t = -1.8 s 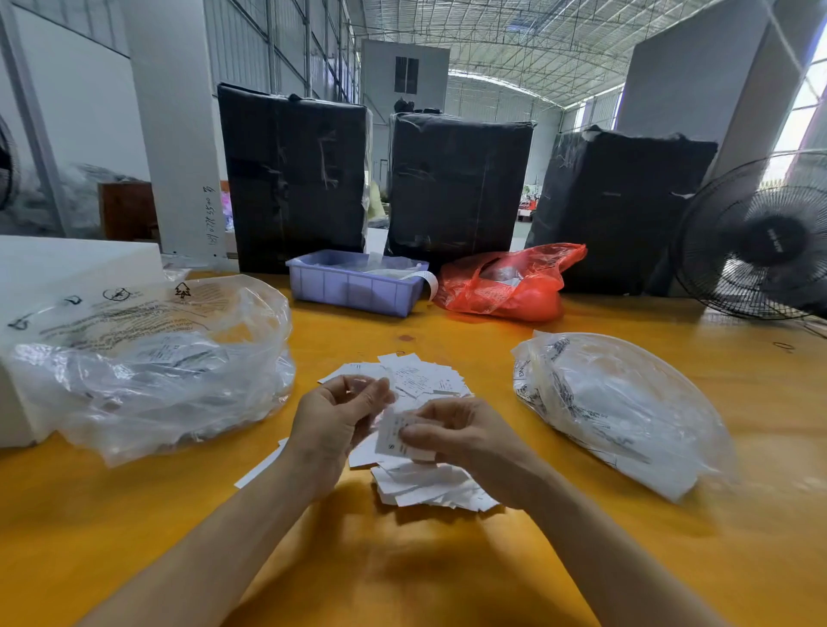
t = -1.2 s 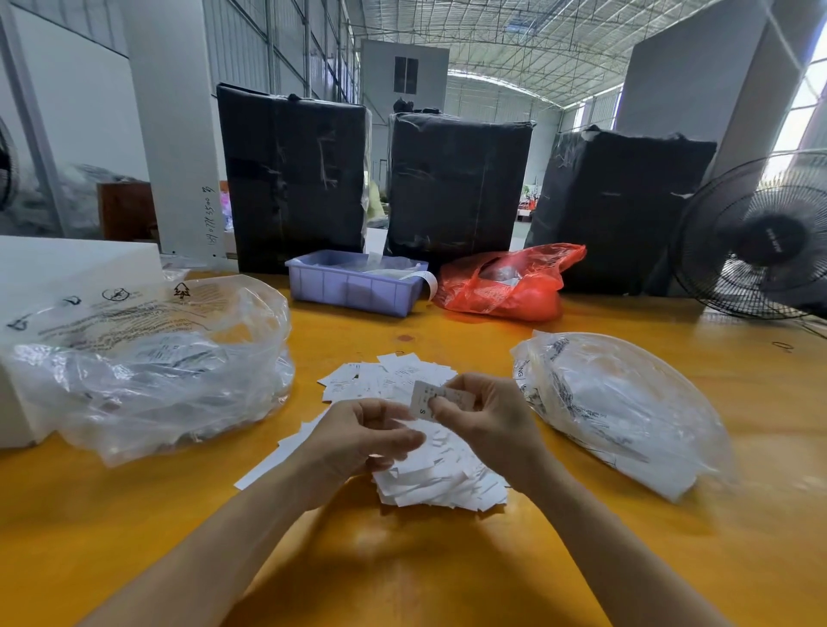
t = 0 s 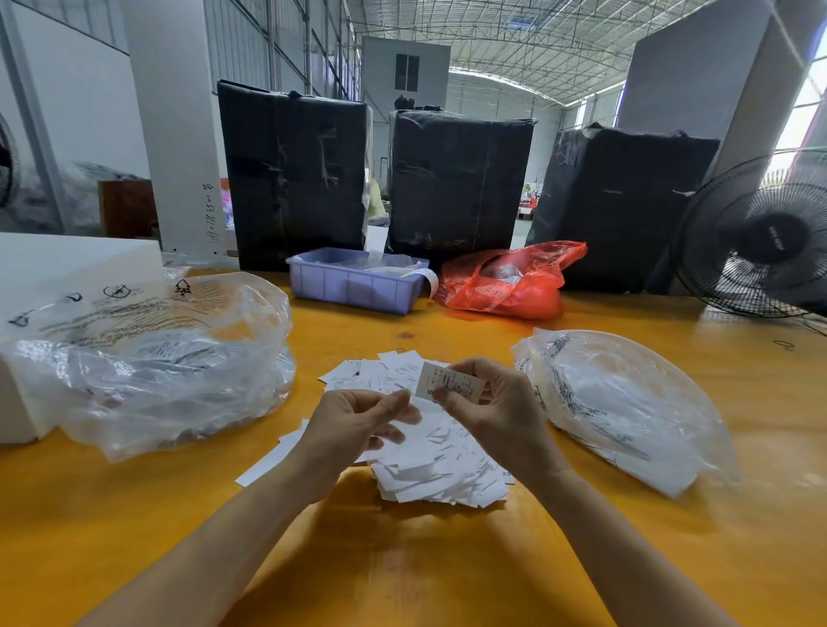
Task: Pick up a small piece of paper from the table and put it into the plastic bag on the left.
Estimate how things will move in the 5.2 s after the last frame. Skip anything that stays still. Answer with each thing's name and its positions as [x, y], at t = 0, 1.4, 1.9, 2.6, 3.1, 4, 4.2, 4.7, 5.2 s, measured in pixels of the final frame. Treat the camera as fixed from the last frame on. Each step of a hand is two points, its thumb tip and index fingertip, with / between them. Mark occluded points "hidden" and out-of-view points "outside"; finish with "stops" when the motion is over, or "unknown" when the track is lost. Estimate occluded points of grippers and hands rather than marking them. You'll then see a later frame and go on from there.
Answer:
small white printed paper label: [448, 384] [441, 398] [447, 394] [448, 392] [441, 404] [451, 395] [447, 398] [445, 405] [431, 423]
left hand: [410, 391]/[418, 413] [412, 400]/[418, 410] [410, 401]/[419, 414] [412, 403]/[421, 415] [410, 405]/[418, 412] [413, 410]/[417, 422] stops
right hand: [431, 393]/[436, 379] [428, 406]/[429, 394] [434, 399]/[435, 391] [434, 400]/[436, 390] [430, 411]/[430, 399] [439, 398]/[445, 399] [436, 401]/[441, 399] [432, 407]/[438, 405] [416, 439]/[428, 410]

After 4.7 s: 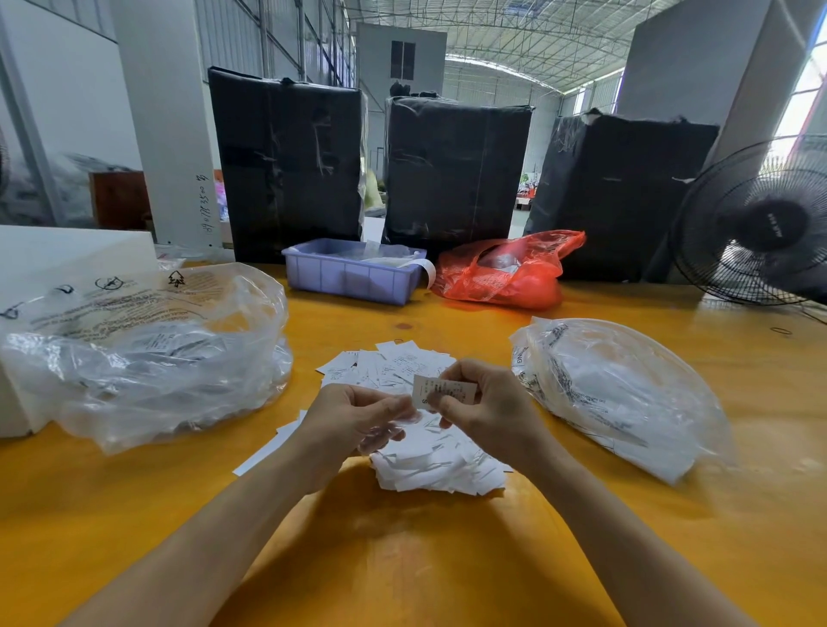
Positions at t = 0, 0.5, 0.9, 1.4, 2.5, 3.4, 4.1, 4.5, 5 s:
small white printed paper label: [443, 394] [430, 412] [407, 419] [395, 423] hidden hidden hidden hidden hidden
left hand: [413, 399]/[420, 410] [414, 404]/[418, 412] [416, 398]/[419, 413] [409, 371]/[421, 402] [171, 318]/[123, 311] [422, 412]/[410, 391] [414, 405]/[399, 408] [402, 392]/[384, 399] [427, 418]/[423, 401]
right hand: [431, 397]/[437, 394] [415, 429]/[427, 399] [413, 404]/[402, 410] [407, 400]/[395, 389] [616, 377]/[614, 396] [418, 399]/[423, 403] [440, 350]/[417, 373] [424, 398]/[429, 391] [410, 382]/[413, 399]

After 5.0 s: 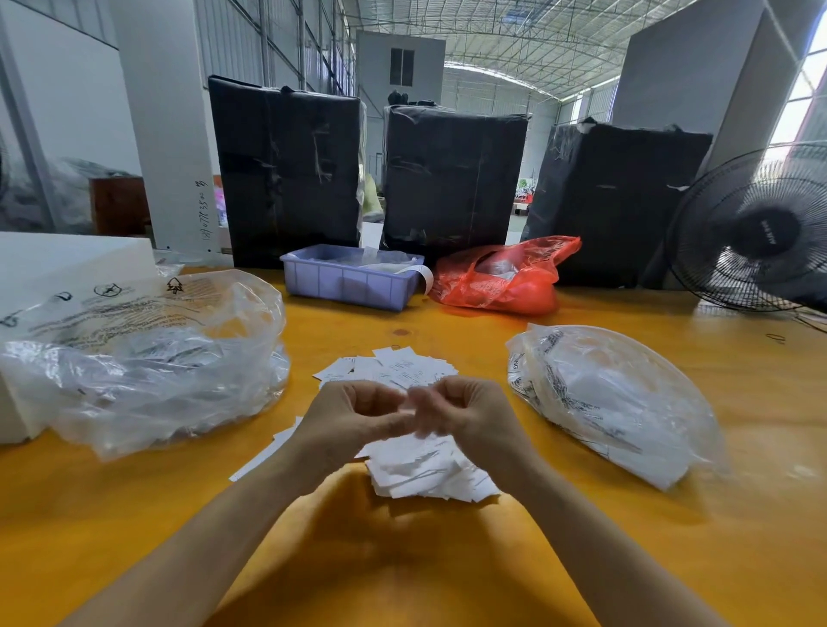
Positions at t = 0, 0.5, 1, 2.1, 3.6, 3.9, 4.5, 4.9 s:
small white printed paper label: hidden hidden [417, 428] [443, 386] [425, 426] [421, 435] [438, 387] [435, 396]
left hand: [422, 425]/[418, 408] [373, 388]/[350, 371] [373, 396]/[352, 374] [400, 408]/[381, 390] [403, 404]/[390, 387] [417, 414]/[407, 393] [401, 409]/[378, 388] [403, 402]/[382, 385]
right hand: [405, 389]/[408, 406] [405, 419]/[403, 392] [422, 431]/[445, 449] [444, 377]/[441, 378] [410, 434]/[416, 416] [405, 453]/[411, 395] [433, 382]/[438, 383] [430, 389]/[433, 390]

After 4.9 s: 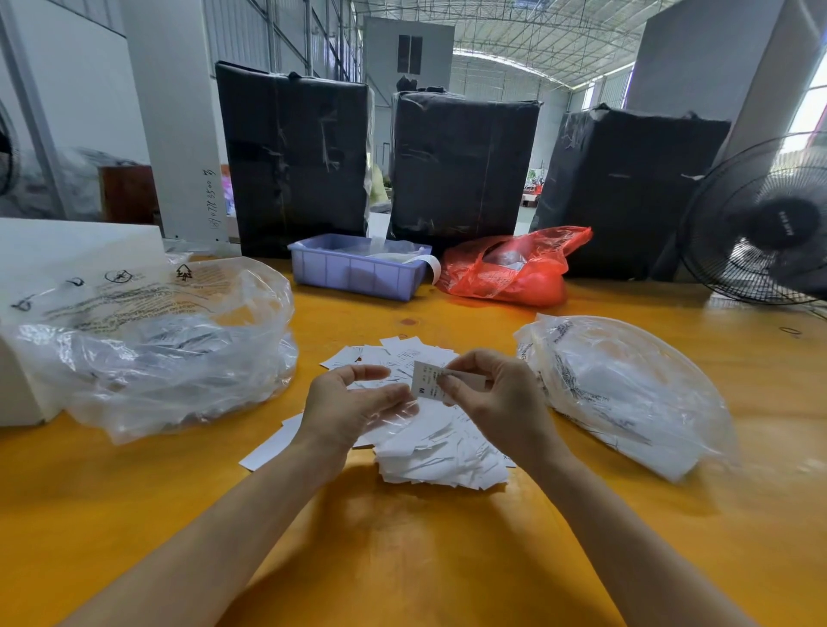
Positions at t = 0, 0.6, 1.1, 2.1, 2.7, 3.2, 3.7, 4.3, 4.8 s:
small white printed paper label: [443, 384] [444, 383] [435, 408] [448, 393] [439, 400] [427, 413] [421, 393] [407, 394] [435, 386]
left hand: [412, 389]/[390, 373] [414, 389]/[394, 375] [411, 395]/[394, 377] [416, 397]/[387, 368] [416, 394]/[390, 365] [415, 393]/[393, 368] [415, 381]/[393, 362] [401, 363]/[400, 368] [414, 385]/[427, 400]
right hand: [438, 377]/[441, 378] [438, 374]/[442, 373] [431, 403]/[435, 404] [442, 386]/[449, 384] [433, 395]/[442, 394] [425, 415]/[431, 407] [417, 397]/[432, 360] [406, 393]/[402, 370] [456, 370]/[456, 370]

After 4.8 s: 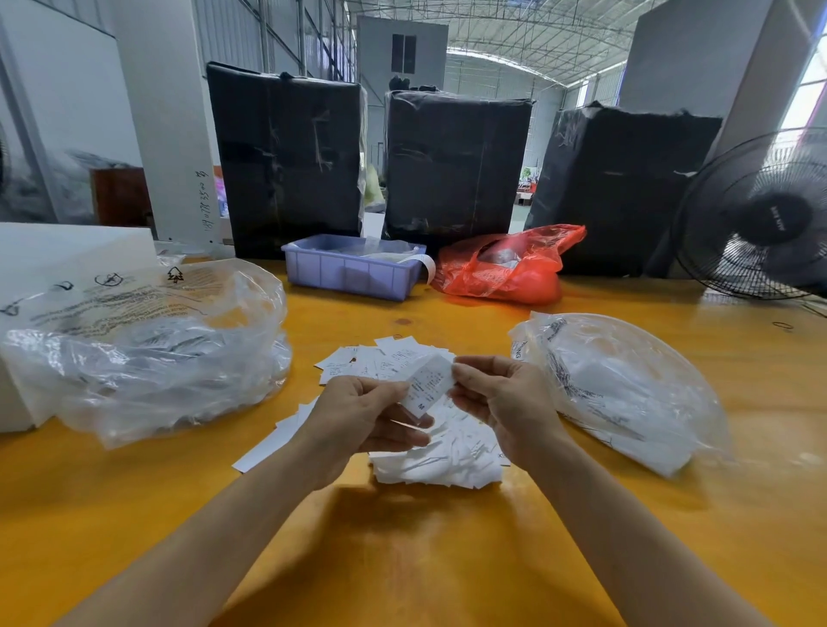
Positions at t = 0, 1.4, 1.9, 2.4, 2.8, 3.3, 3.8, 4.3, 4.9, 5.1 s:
small white printed paper label: [428, 385] [147, 336] stops
small white printed paper label: hidden hidden hidden hidden [400, 416] [449, 379] [393, 417] [427, 398] [436, 389] [435, 392]
left hand: [407, 385]/[420, 400] [294, 328]/[291, 318] [387, 333]/[405, 356] [359, 364]/[364, 371] [368, 377]/[362, 367] [419, 408]/[393, 382] [385, 368]/[389, 374] [383, 374]/[367, 362] [410, 405]/[391, 379] [412, 408]/[395, 382]
right hand: [450, 369]/[450, 369] [584, 366]/[613, 383] [430, 372]/[431, 363] [378, 472]/[376, 420] [404, 396]/[409, 430] [446, 369]/[431, 370] [407, 407]/[411, 418] [420, 404]/[426, 369] [425, 379]/[423, 373] [422, 381]/[420, 375]

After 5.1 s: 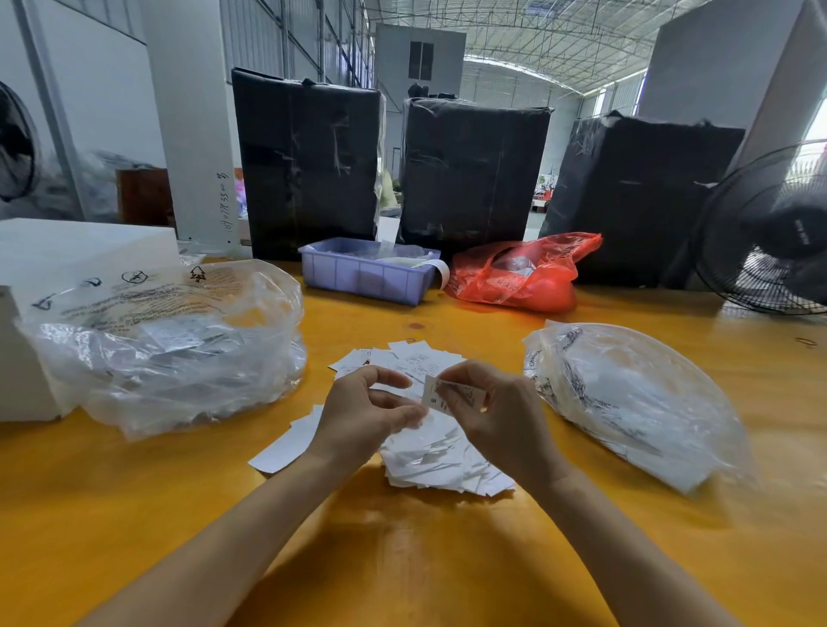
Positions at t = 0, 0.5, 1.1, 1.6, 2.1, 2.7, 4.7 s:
small white printed paper label: [450, 397] [448, 405] [437, 428] [434, 423] [420, 420] [406, 430] hidden
left hand: [426, 412]/[410, 385] [427, 409]/[413, 384] [430, 405]/[425, 390] [437, 401]/[435, 393] [426, 393]/[427, 398] [413, 383]/[419, 388] [284, 314]/[278, 299]
right hand: [438, 386]/[436, 380] [438, 393]/[434, 387] [423, 434]/[430, 402] [420, 439]/[434, 363] [428, 403]/[437, 379] [407, 403]/[409, 398] [613, 396]/[618, 402]

